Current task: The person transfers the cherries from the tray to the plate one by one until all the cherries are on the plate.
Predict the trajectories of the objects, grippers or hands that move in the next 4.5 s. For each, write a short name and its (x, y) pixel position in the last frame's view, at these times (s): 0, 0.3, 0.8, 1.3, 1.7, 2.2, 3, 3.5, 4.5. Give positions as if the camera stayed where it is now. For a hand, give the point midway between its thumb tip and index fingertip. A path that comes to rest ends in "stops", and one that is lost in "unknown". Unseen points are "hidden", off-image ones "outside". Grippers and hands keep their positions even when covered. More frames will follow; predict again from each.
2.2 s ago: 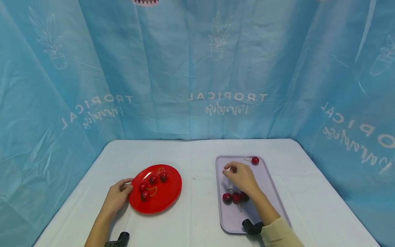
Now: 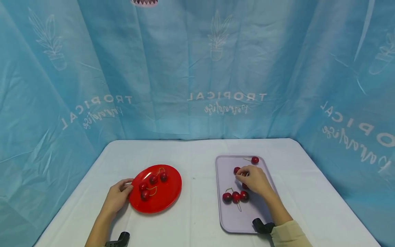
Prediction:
red cherry with stem: (237, 171) (235, 170) (230, 169) (223, 170) (219, 170) (213, 171) (202, 173) (200, 171) (180, 179)
right hand: (238, 176) (238, 174) (233, 173) (227, 174) (224, 174) (217, 176) (205, 178) (200, 176) (189, 179)

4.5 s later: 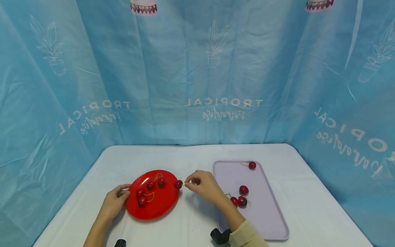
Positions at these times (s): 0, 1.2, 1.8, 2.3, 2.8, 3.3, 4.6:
red cherry with stem: (178, 184) (166, 189) (161, 190) (159, 190) (155, 191) (151, 191) (151, 190)
right hand: (187, 184) (174, 187) (169, 188) (166, 188) (162, 190) (163, 192) (181, 186)

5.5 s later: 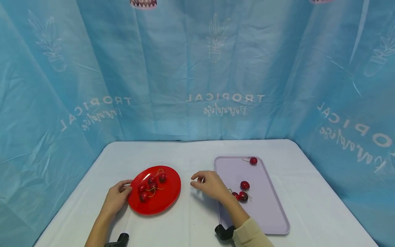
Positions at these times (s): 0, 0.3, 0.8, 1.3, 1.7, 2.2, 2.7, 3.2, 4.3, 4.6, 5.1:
right hand: (192, 182) (197, 183) (203, 186) (210, 186) (216, 187) (224, 189) (232, 194) (239, 200) (243, 210) (240, 208) (239, 200)

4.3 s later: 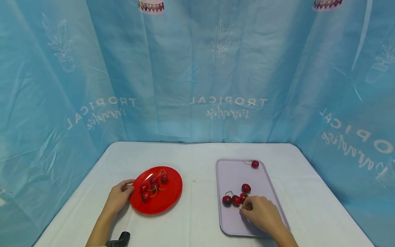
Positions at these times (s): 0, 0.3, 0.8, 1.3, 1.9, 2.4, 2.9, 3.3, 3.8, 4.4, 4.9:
red cherry with stem: (236, 200) (234, 201) (231, 194) (226, 188) (219, 188) (212, 186) (208, 187) (203, 186) (195, 184) (186, 184) (181, 186)
right hand: (244, 212) (241, 210) (240, 202) (234, 196) (227, 195) (220, 193) (215, 193) (210, 192) (202, 189) (192, 189) (187, 191)

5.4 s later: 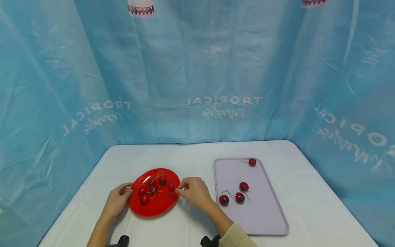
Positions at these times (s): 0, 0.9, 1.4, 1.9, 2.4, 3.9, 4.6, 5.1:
red cherry with stem: (171, 187) (162, 185) stops
right hand: (178, 191) (169, 190) (167, 191) (167, 189) (173, 189) (199, 190) (218, 185) (228, 185)

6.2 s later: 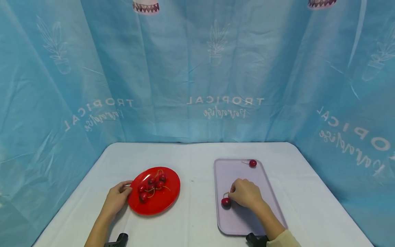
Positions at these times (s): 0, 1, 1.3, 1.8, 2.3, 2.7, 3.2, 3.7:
pair of dark red cherries: (226, 202) (221, 196) (220, 194) (218, 192) (213, 189) (209, 187) (205, 185) (200, 184)
right hand: (233, 197) (225, 187) (223, 185) (222, 184) (217, 183) (213, 182) (208, 181) (203, 180)

